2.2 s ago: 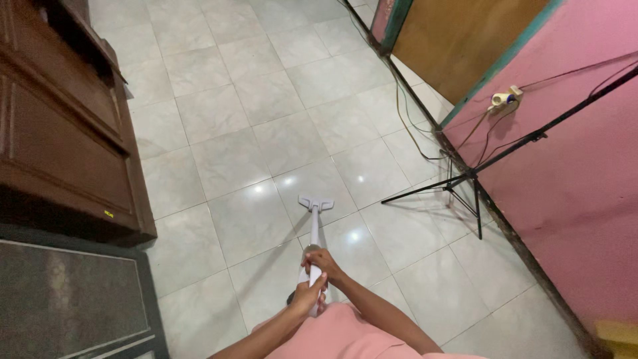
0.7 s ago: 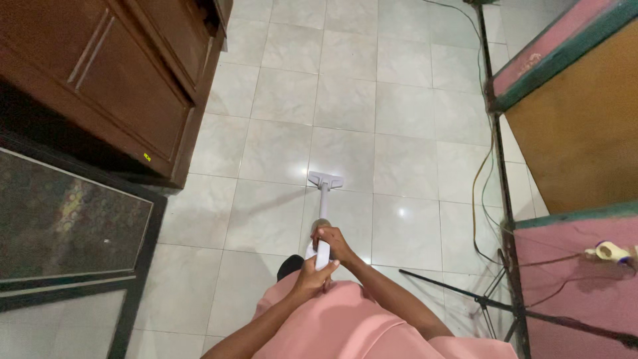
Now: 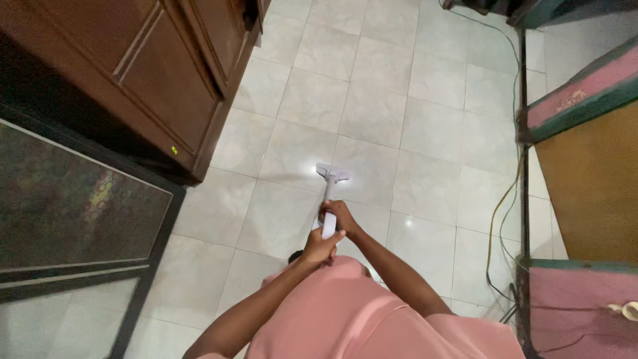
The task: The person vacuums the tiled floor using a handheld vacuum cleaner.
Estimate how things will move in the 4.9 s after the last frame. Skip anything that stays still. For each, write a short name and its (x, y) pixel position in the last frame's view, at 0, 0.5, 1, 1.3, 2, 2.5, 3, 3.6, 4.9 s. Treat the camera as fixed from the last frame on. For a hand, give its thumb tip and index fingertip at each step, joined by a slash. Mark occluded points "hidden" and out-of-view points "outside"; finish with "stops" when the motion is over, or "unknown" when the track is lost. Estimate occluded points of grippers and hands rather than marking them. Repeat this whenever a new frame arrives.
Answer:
white stick vacuum cleaner: (328, 200) (293, 192) (274, 207) (279, 242) outside outside outside outside (173, 316)
left hand: (343, 234)/(336, 240) (312, 220)/(307, 230) (300, 229)/(298, 241) (313, 265)/(310, 272) outside outside outside outside (201, 350)/(202, 353)
right hand: (326, 200)/(323, 215) (292, 191)/(292, 207) (275, 204)/(277, 219) (280, 239)/(285, 256) outside outside outside outside (177, 315)/(187, 325)

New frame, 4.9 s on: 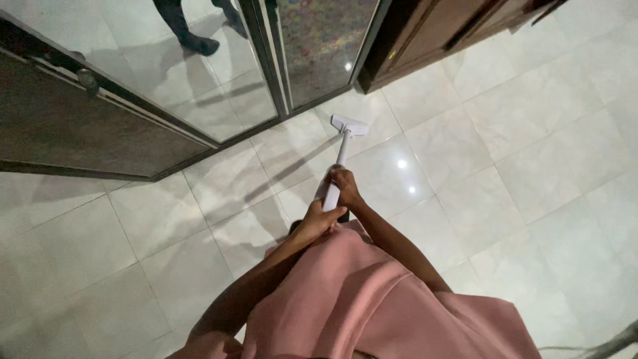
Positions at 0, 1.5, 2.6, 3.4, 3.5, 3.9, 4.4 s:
white stick vacuum cleaner: (338, 169) (363, 154) (377, 154) (355, 222) (358, 229) (374, 287) (358, 352)
left hand: (344, 208)/(338, 211) (362, 199)/(354, 196) (372, 193)/(366, 188) (336, 270)/(331, 267) (340, 277)/(336, 275) (353, 337)/(348, 331) outside
right hand: (334, 169)/(329, 181) (358, 166)/(350, 172) (369, 163)/(364, 171) (347, 227)/(338, 234) (352, 235)/(343, 241) (368, 292)/(357, 296) outside/(333, 358)

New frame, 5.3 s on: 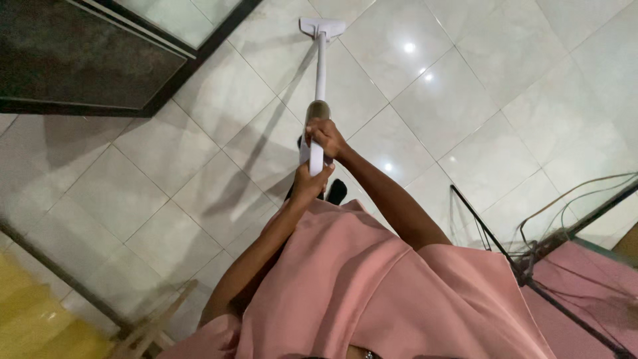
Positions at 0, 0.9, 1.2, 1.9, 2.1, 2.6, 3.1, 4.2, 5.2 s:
white stick vacuum cleaner: (319, 108) (297, 58) (297, 60) (314, 35) (332, 12) outside outside outside outside
left hand: (332, 165)/(328, 167) (317, 112)/(313, 117) (317, 110)/(313, 113) (326, 93)/(323, 96) (340, 71)/(336, 73) outside outside outside outside
right hand: (309, 130)/(310, 142) (298, 75)/(300, 92) (300, 72)/(302, 89) (312, 50)/(310, 69) (327, 31)/(323, 44) outside outside outside outside

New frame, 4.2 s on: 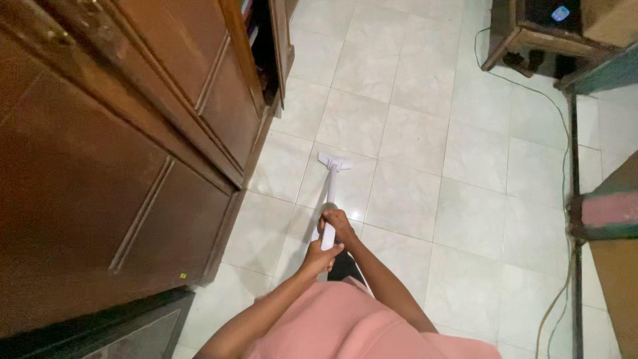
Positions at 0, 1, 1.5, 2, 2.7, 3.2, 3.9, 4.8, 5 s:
white stick vacuum cleaner: (330, 206) (372, 100) (369, 35) (366, 11) outside outside outside outside outside
left hand: (341, 249)/(336, 251) (390, 131)/(385, 137) (385, 54)/(381, 61) (383, 29)/(379, 35) outside outside outside outside outside
right hand: (324, 211)/(323, 226) (370, 111)/(370, 122) (367, 40)/(366, 52) (364, 22)/(364, 31) outside outside outside outside outside

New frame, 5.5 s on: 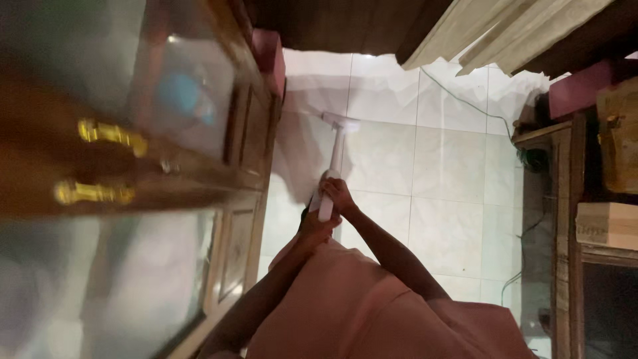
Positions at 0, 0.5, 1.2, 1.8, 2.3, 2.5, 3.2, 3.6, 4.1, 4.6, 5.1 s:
white stick vacuum cleaner: (332, 175) (361, 119) (457, 128) (533, 135) (575, 134) (582, 139) (588, 168) (588, 230) (578, 261) (567, 313) outside
left hand: (340, 221)/(335, 224) (354, 157)/(352, 151) (422, 155)/(417, 155) (498, 151)/(496, 148) (552, 136)/(560, 134) (542, 137)/(536, 135) (551, 159)/(537, 153) (549, 220)/(538, 211) (535, 245)/(529, 240) (533, 284)/(531, 275) outside/(581, 353)
right hand: (326, 181)/(324, 190) (350, 130)/(345, 138) (444, 131)/(432, 136) (515, 139)/(504, 138) (554, 140)/(542, 136) (566, 137)/(555, 134) (573, 167)/(558, 162) (580, 229)/(561, 220) (567, 261)/(546, 246) (556, 304)/(541, 289) outside

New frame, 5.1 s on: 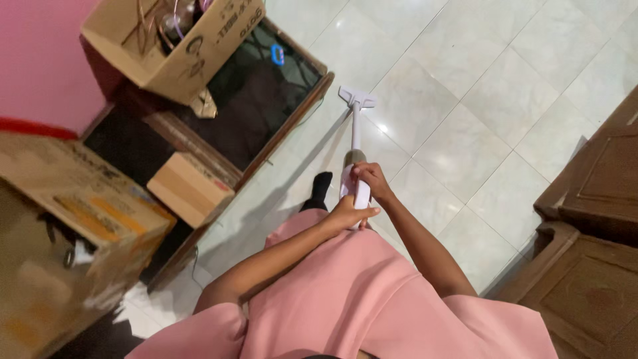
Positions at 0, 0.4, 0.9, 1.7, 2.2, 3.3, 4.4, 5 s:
white stick vacuum cleaner: (355, 157) (376, 101) (408, 22) outside outside outside outside outside
left hand: (375, 210)/(367, 211) (401, 148)/(391, 157) (447, 50)/(437, 60) outside outside outside outside outside
right hand: (358, 170)/(356, 180) (385, 114)/(372, 126) (414, 27)/(406, 53) outside outside outside outside outside

